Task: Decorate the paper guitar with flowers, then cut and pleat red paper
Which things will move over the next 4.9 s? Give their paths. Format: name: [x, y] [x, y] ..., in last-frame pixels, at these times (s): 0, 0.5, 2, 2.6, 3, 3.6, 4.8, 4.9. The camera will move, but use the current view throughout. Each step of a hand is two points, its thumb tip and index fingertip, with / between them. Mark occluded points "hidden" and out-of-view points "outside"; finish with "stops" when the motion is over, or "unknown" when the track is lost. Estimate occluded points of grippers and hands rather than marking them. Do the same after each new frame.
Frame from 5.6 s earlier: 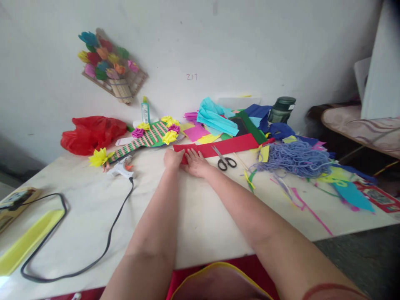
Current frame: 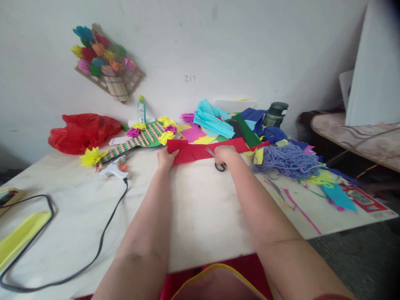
long red paper strip: [208, 150] [208, 150] [202, 144] [202, 144] [203, 143] [202, 140] [203, 145] [203, 145]
black-handled scissors: [216, 159] [214, 158] [204, 161] [202, 159] stops
left hand: [178, 151]/[175, 150] [178, 151]/[176, 150] [175, 146]/[171, 144] [176, 146]/[172, 144] [177, 146]/[173, 144] [175, 143]/[172, 140] [176, 148]/[173, 146] [176, 147]/[173, 145]
right hand: [218, 164]/[215, 159] [216, 160]/[216, 159] [202, 152]/[203, 166] [199, 152]/[199, 164] [199, 149]/[199, 162] [199, 151]/[196, 158] [197, 151]/[197, 162] [198, 150]/[198, 162]

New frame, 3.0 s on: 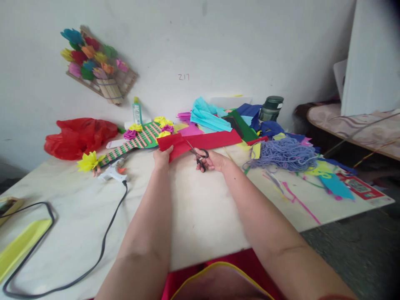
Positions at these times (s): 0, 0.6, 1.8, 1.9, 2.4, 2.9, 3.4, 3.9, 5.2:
black-handled scissors: [199, 156] [198, 154] [198, 157] [198, 157] [197, 156] [196, 156] [196, 156] [198, 157] [202, 166]
right hand: [196, 148]/[197, 160] [196, 149]/[194, 157] [195, 150]/[195, 160] [195, 149]/[196, 160] [195, 149]/[194, 159] [192, 150]/[194, 159] [194, 151]/[194, 160] [196, 151]/[196, 161] [179, 147]/[173, 142]

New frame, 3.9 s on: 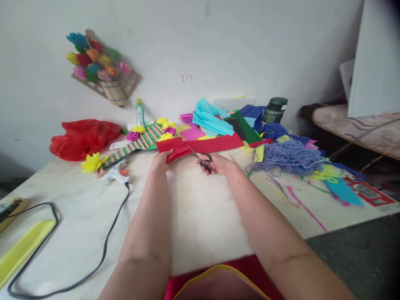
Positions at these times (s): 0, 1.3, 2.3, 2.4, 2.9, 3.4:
black-handled scissors: [200, 159] [204, 169] stops
right hand: [198, 154]/[198, 163] [181, 149]/[176, 144] [174, 158]/[177, 149] [173, 159]/[175, 148] [171, 162]/[174, 152] [170, 162]/[175, 152]

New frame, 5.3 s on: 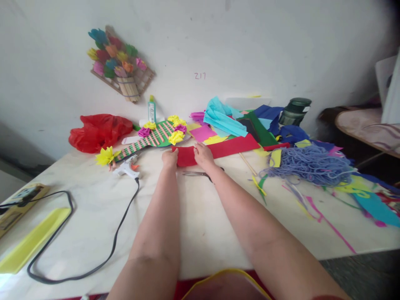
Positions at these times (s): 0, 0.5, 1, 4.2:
right hand: [195, 149]/[194, 144] [200, 152]/[201, 153] [199, 153]/[201, 153] [200, 148]/[197, 146]

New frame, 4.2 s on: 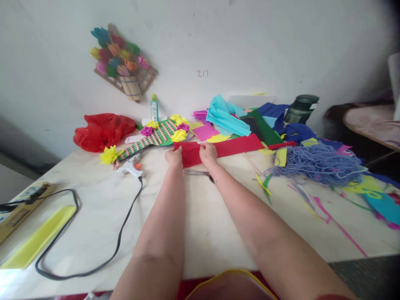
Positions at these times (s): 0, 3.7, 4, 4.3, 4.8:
right hand: [203, 147]/[200, 145] [187, 158]/[186, 150] stops

